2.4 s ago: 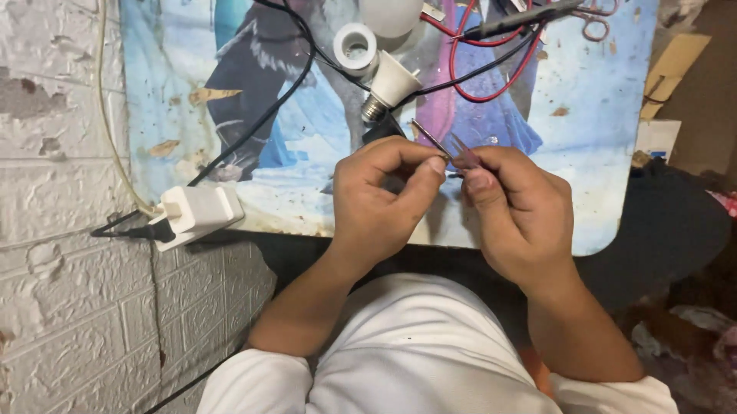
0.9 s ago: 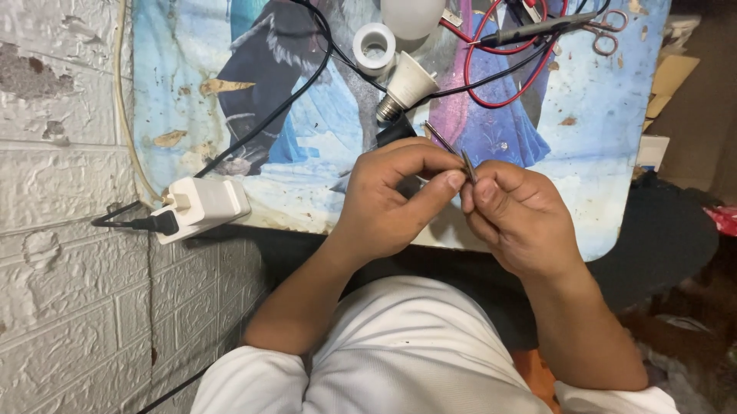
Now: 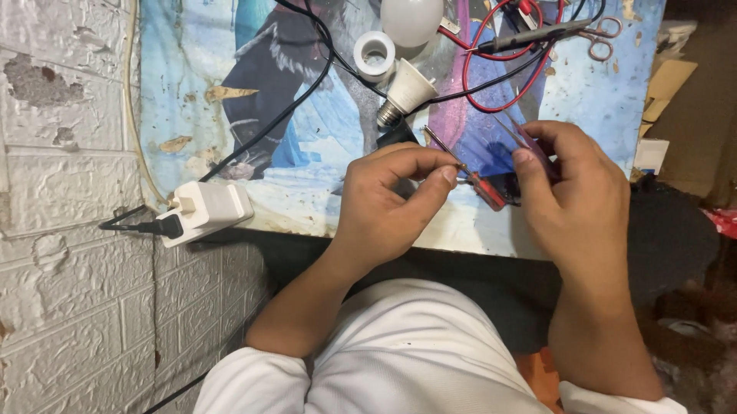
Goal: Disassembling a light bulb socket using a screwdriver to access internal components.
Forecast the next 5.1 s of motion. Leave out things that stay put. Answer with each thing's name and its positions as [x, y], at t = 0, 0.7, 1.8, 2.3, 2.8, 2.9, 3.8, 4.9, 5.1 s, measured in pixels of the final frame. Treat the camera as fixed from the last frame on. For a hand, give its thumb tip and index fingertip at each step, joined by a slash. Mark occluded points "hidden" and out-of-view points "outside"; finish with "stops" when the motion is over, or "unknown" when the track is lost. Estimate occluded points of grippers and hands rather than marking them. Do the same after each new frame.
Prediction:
pink tweezers: [534, 151] [482, 179] [462, 186] [456, 187] [465, 176] [486, 169] [482, 169] [464, 185] [457, 184]
small brass terminal: [459, 169] [465, 178] hidden hidden [450, 173] [448, 173] [438, 174] hidden hidden
left hand: [451, 170]/[457, 168] [454, 173]/[454, 179] [447, 184]/[450, 188] [441, 184]/[447, 182] [442, 175]/[447, 167] [437, 174]/[443, 168] [426, 175]/[433, 175] [451, 178]/[455, 177] [446, 179]/[452, 174]
right hand: [527, 156]/[529, 132] [496, 189]/[472, 193] [471, 195]/[461, 213] [464, 192]/[449, 215] [478, 179]/[453, 186] [494, 172]/[465, 169] [479, 177]/[459, 163] [474, 187]/[458, 194] [469, 187]/[454, 194]

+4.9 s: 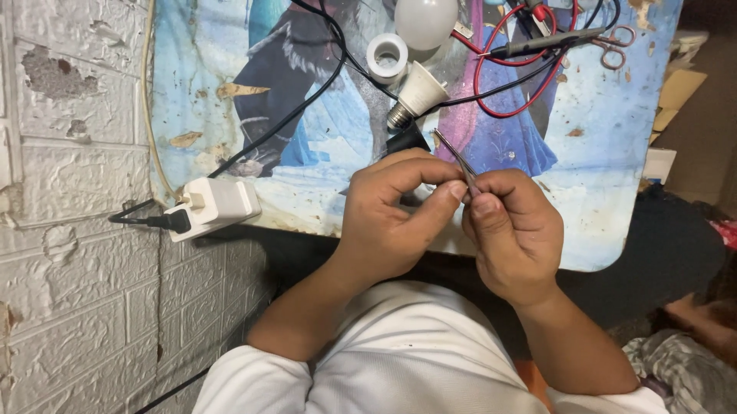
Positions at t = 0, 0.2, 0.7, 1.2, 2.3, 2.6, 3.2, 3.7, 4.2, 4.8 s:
pink tweezers: [474, 190] [472, 190] [472, 198] [484, 191] [489, 188] [496, 187] [506, 186] [508, 179] [552, 153] [571, 147]
small brass terminal: hidden hidden hidden [473, 188] hidden hidden hidden [487, 178] [468, 172] hidden
left hand: [462, 183]/[467, 182] [458, 184]/[464, 179] [460, 195]/[466, 187] [468, 193]/[472, 175] [470, 182]/[477, 175] [475, 182]/[479, 176] [477, 182]/[483, 174] [478, 178]/[482, 169] [459, 173]/[457, 177] [464, 188]/[466, 190]
right hand: [485, 193]/[467, 199] [479, 192]/[464, 199] [477, 201]/[462, 207] [490, 194]/[477, 195] [494, 190]/[475, 200] [498, 188]/[480, 197] [507, 184]/[487, 193] [507, 183]/[488, 190] [539, 160]/[538, 142] [511, 173]/[509, 162]

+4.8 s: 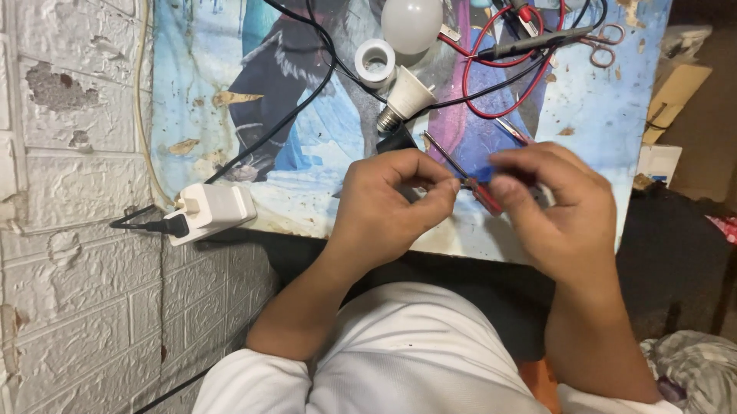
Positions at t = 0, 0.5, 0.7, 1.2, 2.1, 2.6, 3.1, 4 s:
white bulb housing with screw base: [407, 98] [407, 98] [407, 98] [407, 98] [407, 98] [407, 91] [418, 85] [402, 84]
left hand: [451, 188]/[454, 191] [459, 206]/[454, 205] [464, 213]/[476, 191] [466, 220]/[486, 198] [443, 174]/[457, 168] [421, 114]/[391, 77] [434, 100]/[400, 69] [468, 168]/[470, 151]
right hand: [498, 173]/[497, 162] [474, 206]/[470, 216] [480, 214]/[472, 225] [482, 228]/[468, 236] [472, 184]/[479, 182] [524, 152]/[527, 162] [490, 162]/[490, 170] [492, 168]/[492, 170]

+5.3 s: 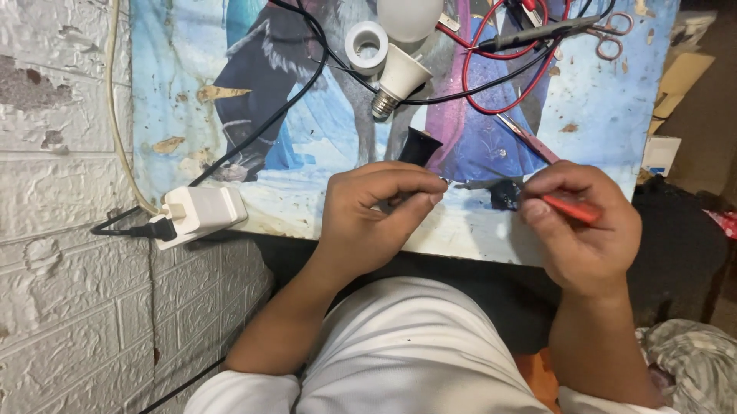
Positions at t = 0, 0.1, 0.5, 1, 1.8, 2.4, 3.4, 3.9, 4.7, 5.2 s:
red-handled screwdriver: [532, 195] [541, 192] [510, 179] [460, 171] [495, 191] [495, 200] [493, 196] [499, 190] [486, 193] [602, 227]
small brass terminal: hidden hidden hidden hidden [457, 214] hidden [461, 200] [463, 215] [455, 179] [455, 199]
left hand: [434, 192]/[442, 188] [427, 190]/[443, 184] [431, 189]/[445, 165] [421, 191]/[429, 180] [451, 212]/[453, 202] [453, 214]/[456, 207] [453, 198]/[456, 192] [458, 211]/[459, 206] [451, 188]/[457, 170] [447, 198]/[455, 184]
right hand: [530, 201]/[536, 187] [545, 197]/[547, 183] [499, 193]/[496, 193] [454, 185]/[447, 185] [459, 215]/[491, 222] [463, 224]/[491, 231] [460, 207]/[480, 223] [469, 221]/[508, 216] [478, 215]/[480, 216] [644, 267]/[607, 213]

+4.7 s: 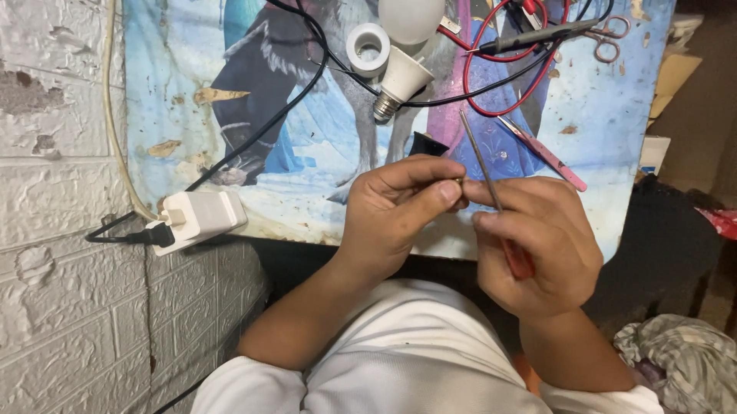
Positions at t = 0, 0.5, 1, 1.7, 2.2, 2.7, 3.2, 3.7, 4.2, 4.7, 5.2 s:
red-handled screwdriver: [494, 195] [611, 229] [598, 208] [534, 171] [540, 121] [521, 122] [519, 160] [518, 164] [501, 180] [508, 169] [519, 193]
black bulb socket: [426, 145] [426, 145] [426, 145] [426, 145] [426, 145] [435, 154] [447, 169] [449, 162] [454, 166] [453, 155] [459, 191]
small brass terminal: [461, 182] [461, 202] [463, 214] hidden hidden hidden hidden [475, 164] [471, 164] [467, 165] [476, 171]
left hand: [457, 190]/[462, 172] [453, 201]/[461, 187] [459, 210]/[465, 195] [441, 133]/[420, 109] [406, 96]/[396, 54] [454, 179]/[424, 126] [450, 184]/[435, 157] [455, 181]/[460, 143] [448, 185]/[463, 148] [437, 182]/[453, 136] [425, 203]/[469, 172]
right hand: [485, 218]/[488, 218] [655, 269]/[613, 215] [553, 205]/[543, 183] [492, 171]/[492, 175] [502, 121]/[502, 120] [489, 127]/[488, 128] [481, 163]/[480, 159] [482, 169]/[482, 163] [471, 180]/[466, 168] [470, 171]/[470, 166] [478, 195]/[479, 186]

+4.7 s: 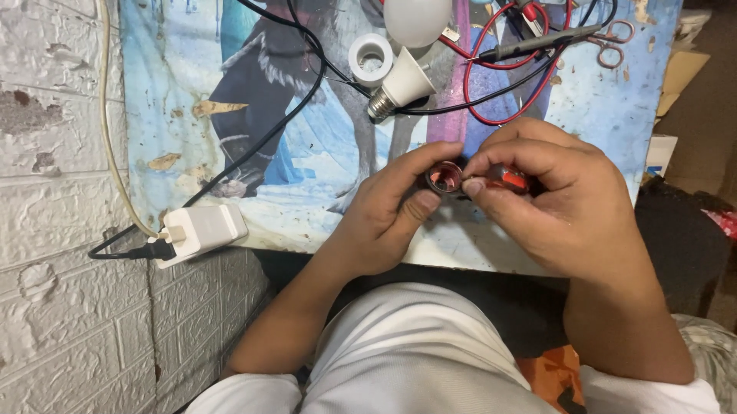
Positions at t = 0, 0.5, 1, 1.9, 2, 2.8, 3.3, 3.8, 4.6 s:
red-handled screwdriver: [507, 181] [518, 206] [532, 186] [525, 175] [519, 175] [493, 210] [477, 215] [474, 208] [628, 207]
black bulb socket: [446, 178] [454, 210] [464, 213] [436, 204] [433, 205] [433, 204] [440, 211] [444, 208] [450, 203]
small brass terminal: [465, 177] [475, 182] [484, 188] [475, 191] [470, 191] hidden hidden hidden [446, 201]
left hand: [434, 195]/[451, 147] [423, 213]/[468, 184] [429, 207]/[471, 180] [469, 220]/[449, 196] [468, 212]/[447, 198] [441, 221]/[451, 178] [447, 203]/[467, 177] [456, 211]/[479, 169] [456, 208]/[462, 174]
right hand: [468, 183]/[468, 177] [476, 207]/[477, 199] [493, 190]/[492, 184] [485, 182]/[481, 186] [477, 185]/[475, 188] [456, 201]/[454, 196] [467, 209]/[454, 197] [475, 208]/[464, 196] [728, 248]/[697, 215]

